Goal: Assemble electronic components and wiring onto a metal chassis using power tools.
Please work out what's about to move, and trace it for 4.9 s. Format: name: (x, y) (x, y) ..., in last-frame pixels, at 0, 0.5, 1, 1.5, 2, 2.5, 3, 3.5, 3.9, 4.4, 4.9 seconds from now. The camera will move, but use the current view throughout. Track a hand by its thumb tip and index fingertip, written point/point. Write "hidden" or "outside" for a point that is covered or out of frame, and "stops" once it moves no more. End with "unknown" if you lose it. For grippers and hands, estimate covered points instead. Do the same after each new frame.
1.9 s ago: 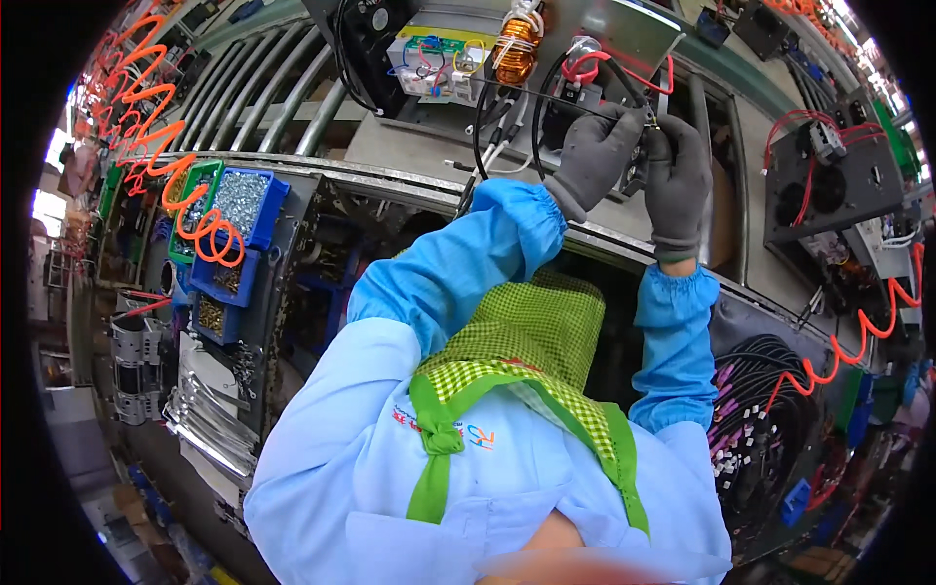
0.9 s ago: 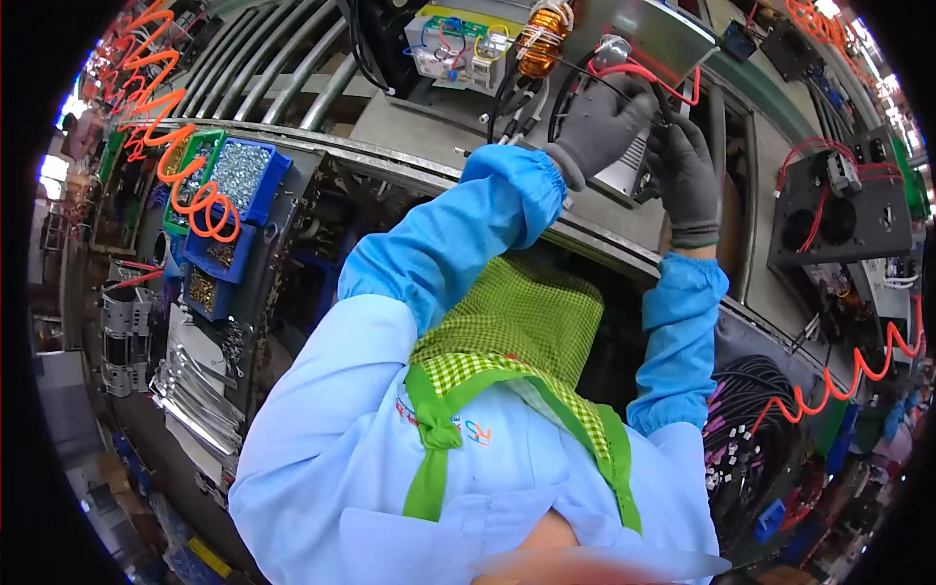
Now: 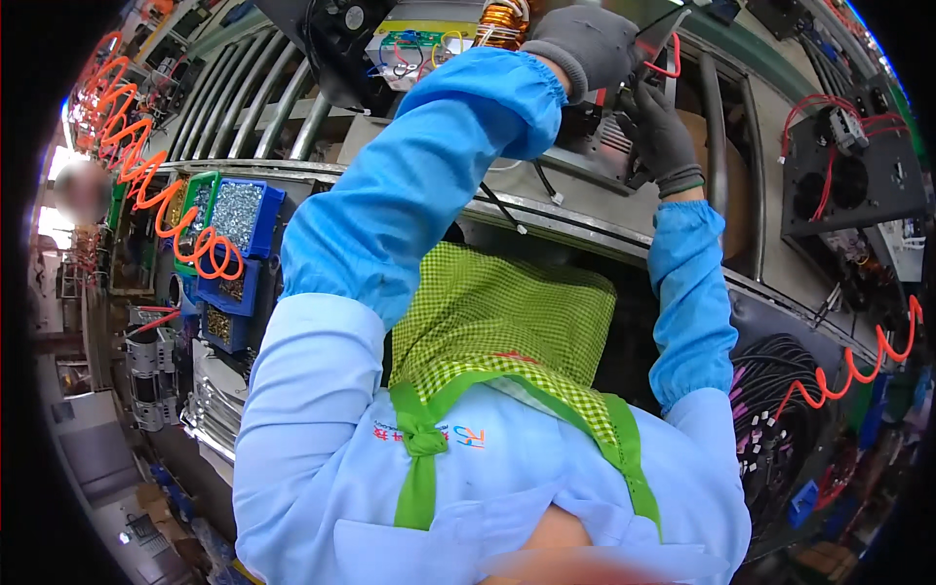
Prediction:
thin black wire with white connector: (654, 25) (634, 22) (577, 113) (575, 136) (567, 151) (570, 150) hidden hidden hidden hidden (607, 51)
pneumatic screwdriver with orange coiled hose: hidden hidden hidden hidden hidden hidden hidden (759, 459) (818, 431) (867, 362) (766, 391)
left hand: (640, 47)/(621, 47) (630, 61)/(613, 34) (584, 144)/(589, 132) (596, 102)/(598, 97) (600, 88)/(596, 78) (631, 99)/(604, 88) (633, 76)/(600, 66) (631, 73)/(600, 60) (627, 76)/(600, 68) (630, 82)/(599, 82) (628, 72)/(585, 81)
right hand: (642, 91)/(632, 84) (628, 93)/(607, 91) (619, 86)/(599, 86) (624, 93)/(608, 91) (622, 89)/(605, 87) (622, 95)/(606, 85) (691, 160)/(696, 144) (747, 481)/(764, 465) (803, 438)/(829, 428) (854, 366)/(888, 351) (777, 377)/(791, 365)

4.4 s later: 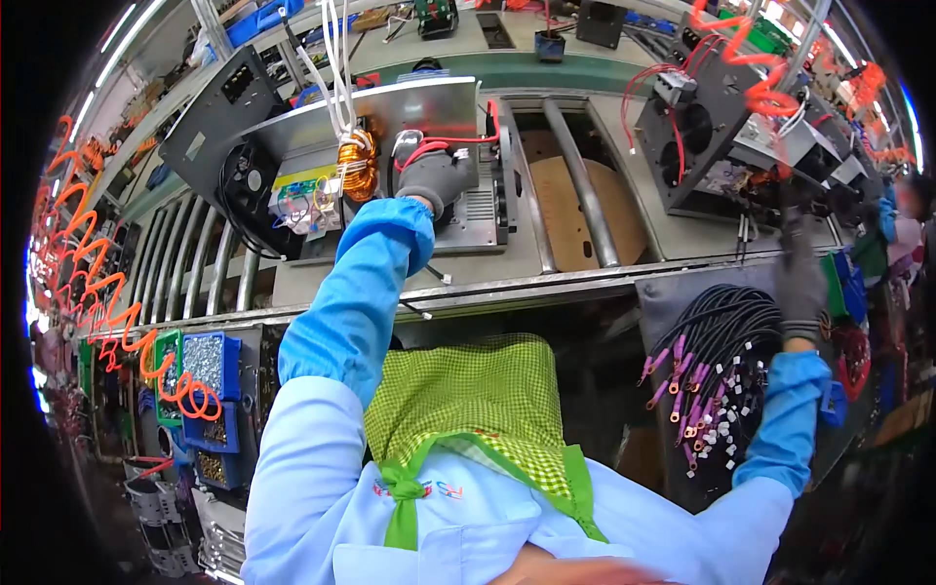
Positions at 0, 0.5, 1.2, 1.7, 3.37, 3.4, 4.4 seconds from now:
thin black wire with white connector: hidden (439, 145) (431, 139) (429, 129) hidden hidden (417, 211)
pneumatic screwdriver with orange coiled hose: (791, 246) (721, 339) (769, 329) (587, 251) (554, 185) (555, 184) (530, 120)
left hand: (466, 161)/(447, 172) (463, 153)/(437, 176) (462, 150)/(442, 160) (462, 154)/(438, 177) (458, 156)/(439, 173) (458, 156)/(442, 172) (449, 152)/(434, 134)
right hand: (781, 258)/(804, 221) (723, 321)/(731, 304) (785, 322)/(781, 306) (617, 289)/(615, 257) (585, 208)/(585, 178) (586, 208)/(585, 177) (542, 134)/(548, 114)

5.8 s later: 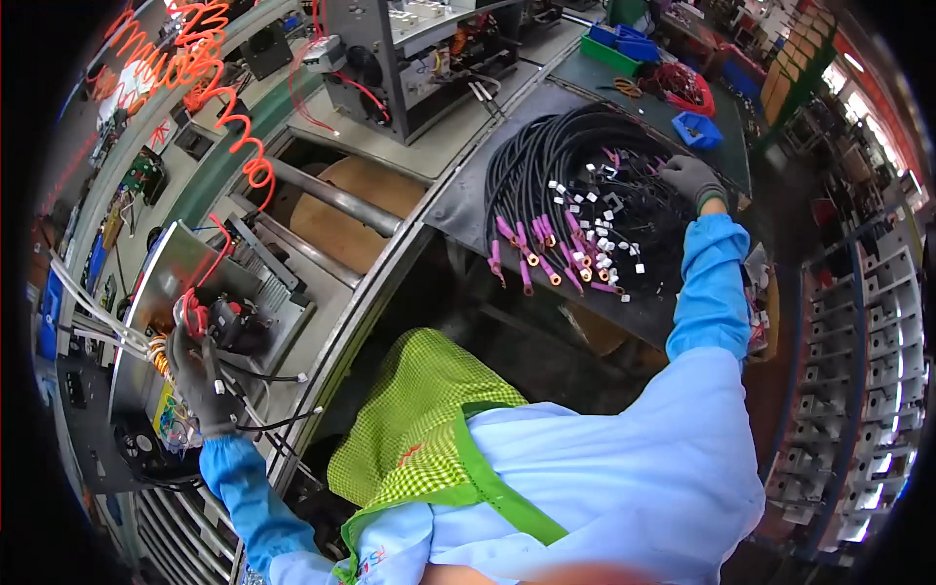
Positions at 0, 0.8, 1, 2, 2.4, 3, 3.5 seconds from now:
small black block component with lead: (663, 170) (709, 117) (575, 137) (337, 370) (314, 360) (332, 358) (373, 369)
thick black cable with pink-sleeved lug: hidden hidden hidden (501, 211) (414, 190) (358, 317) (388, 348)
left hand: (201, 341)/(180, 325) (410, 331)/(396, 285) (475, 277)/(430, 205) (352, 388)/(346, 351) (328, 367)/(323, 341) (355, 370)/(325, 340) (402, 381)/(371, 361)
right hand: (662, 173)/(668, 170) (691, 90)/(693, 91) (569, 129)/(575, 122) (502, 225)/(484, 228) (412, 200)/(397, 191) (366, 322)/(349, 314) (390, 363)/(383, 359)

